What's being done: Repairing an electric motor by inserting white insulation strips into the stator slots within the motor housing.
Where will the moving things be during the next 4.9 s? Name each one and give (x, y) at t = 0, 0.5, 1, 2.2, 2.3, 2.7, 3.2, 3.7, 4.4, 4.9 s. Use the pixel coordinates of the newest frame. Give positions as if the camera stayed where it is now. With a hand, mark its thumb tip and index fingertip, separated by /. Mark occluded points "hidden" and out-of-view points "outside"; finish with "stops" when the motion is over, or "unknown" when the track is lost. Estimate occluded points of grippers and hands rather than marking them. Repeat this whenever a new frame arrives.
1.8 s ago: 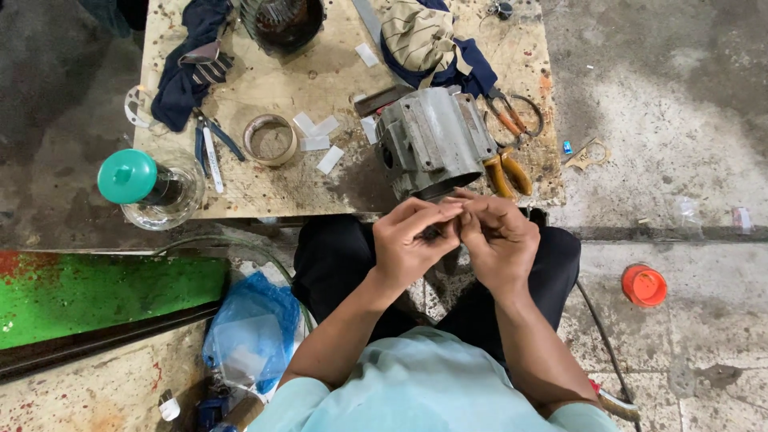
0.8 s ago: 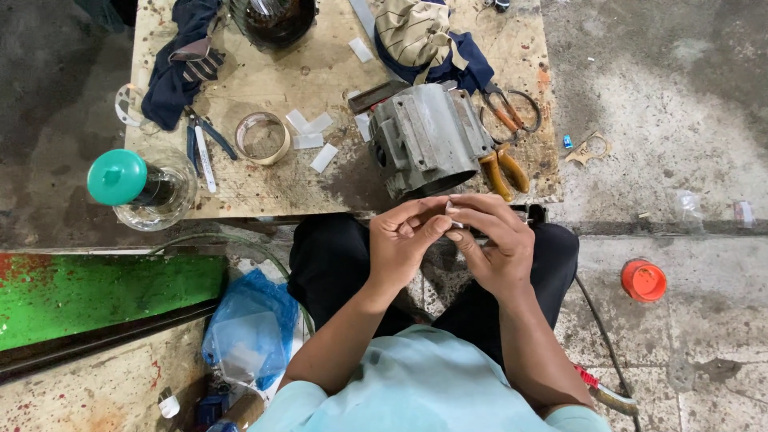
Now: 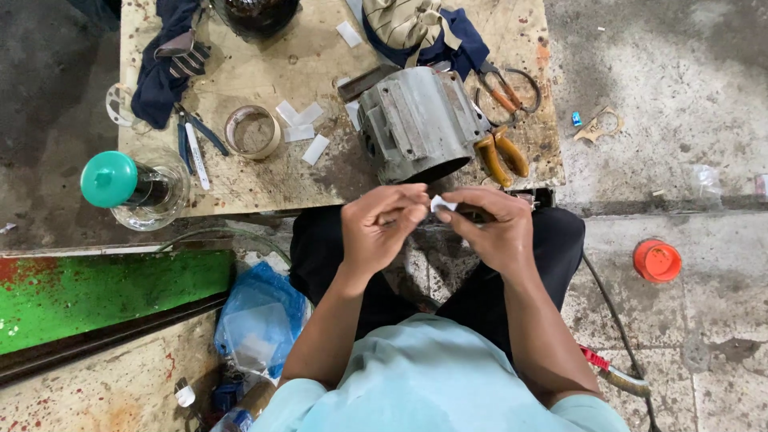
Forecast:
left hand: (424, 206)/(421, 191) (421, 188)/(360, 95) (429, 177)/(366, 105) (430, 175)/(367, 107) (429, 175)/(366, 107) (429, 175)/(364, 109) (429, 175)/(364, 106) (424, 178)/(368, 107) (415, 182)/(366, 105) (414, 180)/(368, 103)
right hand: (437, 213)/(444, 199) (425, 169)/(436, 170) (436, 169)/(440, 162) (436, 182)/(446, 166) (437, 185)/(442, 170) (431, 176)/(449, 153) (431, 185)/(452, 156) (427, 175)/(437, 176) (433, 172)/(447, 175) (435, 170)/(445, 172)

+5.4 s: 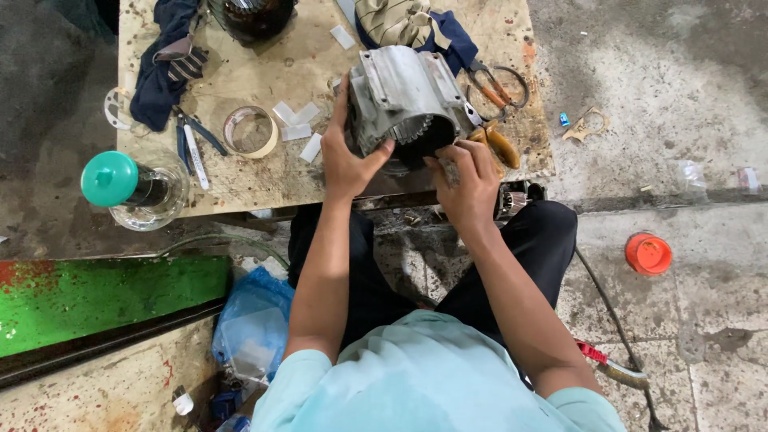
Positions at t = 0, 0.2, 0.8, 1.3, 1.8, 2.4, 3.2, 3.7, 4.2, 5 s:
left hand: (395, 142)/(348, 78) (394, 149)/(352, 81) (329, 89)/(354, 85) (380, 64)/(363, 83) (383, 63)/(352, 82) (357, 52)/(364, 74) (379, 90)/(383, 84) (378, 88)/(382, 85) (356, 78)/(361, 57) (316, 140)/(304, 117)
right hand: (433, 163)/(447, 149) (436, 161)/(442, 152) (420, 164)/(423, 147) (421, 158)/(422, 146) (421, 159)/(422, 144) (413, 160)/(418, 147) (428, 146)/(431, 141) (430, 150)/(428, 148) (425, 158)/(425, 152) (470, 154)/(499, 113)

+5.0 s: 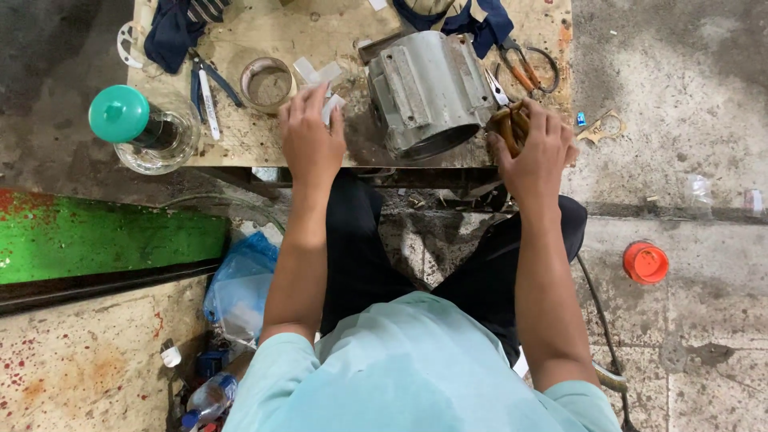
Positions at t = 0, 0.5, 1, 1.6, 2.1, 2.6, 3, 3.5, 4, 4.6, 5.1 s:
yellow-handled needle-nose pliers: (508, 116) (551, 122) (523, 202) (499, 197) (497, 206) (497, 195) (488, 196) (481, 199) (487, 198) (480, 200) (491, 200)
white insulation strip: (332, 108) (342, 104) (388, 136) (465, 189) (465, 180) (470, 173) (464, 170) hidden hidden hidden hidden
left hand: (335, 107)/(327, 81) (340, 116)/(336, 112) (368, 175)/(375, 173) (454, 186)/(463, 179) (457, 183)/(460, 177) (463, 176)/(466, 167) (459, 175)/(459, 167) (455, 179)/(456, 175) (451, 170)/(454, 169) stops
right hand: (490, 140)/(526, 101) (547, 139)/(577, 105) (496, 190)/(491, 187) (477, 182)/(473, 194) (475, 180)/(473, 180) (474, 179)/(474, 173) (476, 177)/(472, 167) (471, 181)/(470, 176) (465, 182)/(460, 177) (475, 184)/(466, 173) (468, 180)/(468, 172)

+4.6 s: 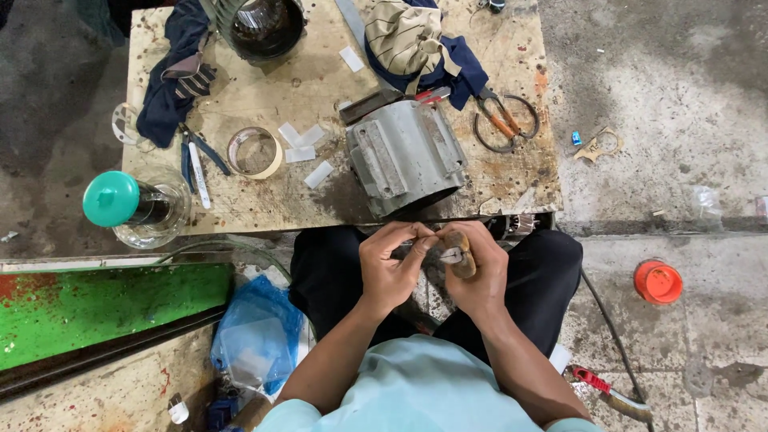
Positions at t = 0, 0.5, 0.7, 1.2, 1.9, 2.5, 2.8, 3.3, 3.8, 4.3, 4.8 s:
yellow-handled needle-nose pliers: (458, 254) (470, 253) (463, 254) (481, 227) (456, 247) (469, 251) (487, 251) (492, 253) (480, 259) (496, 256) (485, 262)
white insulation strip: hidden hidden hidden (436, 222) (430, 223) (432, 243) (438, 242) (449, 245) hidden hidden hidden
left hand: (431, 233)/(432, 231) (430, 232)/(432, 230) (429, 231)/(434, 235) (428, 229)/(430, 216) (427, 228)/(426, 213) (434, 237)/(419, 221) (427, 241)/(418, 227) (434, 245)/(445, 241) (433, 244)/(441, 237) (446, 250)/(450, 243) (438, 238)/(448, 240)
right hand: (450, 242)/(439, 235) (443, 238)/(442, 233) (438, 241)/(440, 238) (433, 230)/(434, 220) (440, 261)/(430, 241) (429, 257)/(434, 255) (447, 245)/(448, 246) (446, 250)/(445, 250) (443, 248)/(448, 245) (453, 242)/(455, 248) (446, 245)/(454, 248)

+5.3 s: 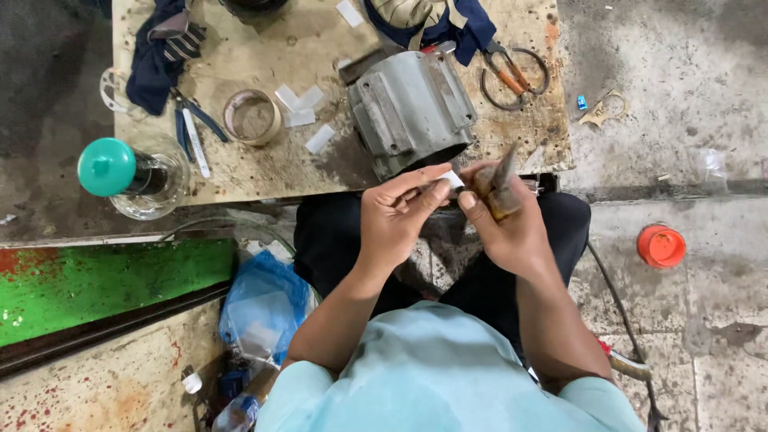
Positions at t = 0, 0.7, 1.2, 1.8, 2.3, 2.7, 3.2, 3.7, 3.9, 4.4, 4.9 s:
yellow-handled needle-nose pliers: (498, 188) (496, 193) (505, 197) (493, 203) (466, 208) (472, 196) (497, 157) (498, 147) stops
white insulation strip: (451, 180) (449, 187) (465, 191) (448, 193) (442, 181) (437, 177) (449, 184) (463, 209) (462, 224) (456, 209) (456, 200)
left hand: (447, 190)/(447, 171) (445, 193)/(444, 177) (460, 197)/(463, 180) (443, 185)/(445, 176) (438, 182)/(439, 167) (431, 182)/(432, 165) (444, 190)/(436, 179) (455, 212)/(452, 196) (455, 219)/(456, 198) (457, 213)/(455, 200) (461, 215)/(457, 203)
right hand: (460, 197)/(462, 186) (464, 202)/(455, 201) (463, 197)/(470, 201) (459, 209)/(458, 204) (453, 224)/(446, 200) (451, 199)/(452, 185) (479, 160)/(485, 142) (478, 207)/(472, 205) (462, 221)/(462, 217) (465, 200)/(470, 199) (464, 201)/(460, 199)

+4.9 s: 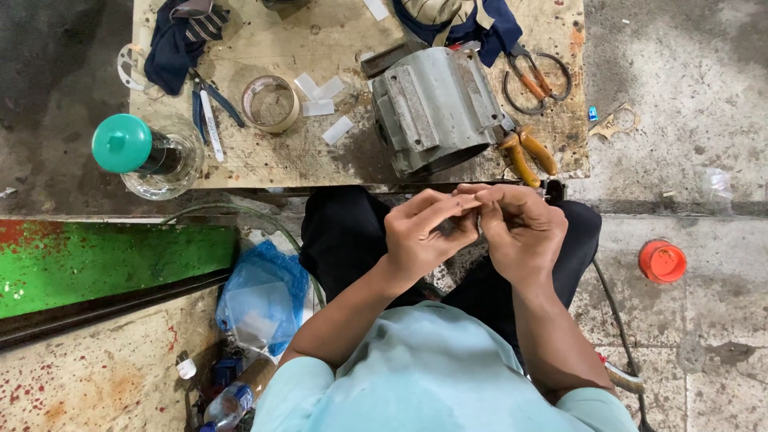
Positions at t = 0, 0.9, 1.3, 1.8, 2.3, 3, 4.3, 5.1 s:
left hand: (477, 213)/(475, 201) (467, 197)/(458, 193) (473, 204)/(473, 184) (476, 203)/(473, 184) (471, 199)/(484, 191) (476, 200)/(484, 192) (468, 206)/(462, 184) (431, 172)/(383, 86)
right hand: (481, 200)/(477, 197) (482, 190)/(485, 192) (479, 192)/(486, 188) (481, 191)/(482, 192) (493, 186)/(488, 197) (486, 178)/(481, 187) (465, 208)/(463, 196) (445, 167)/(447, 154)

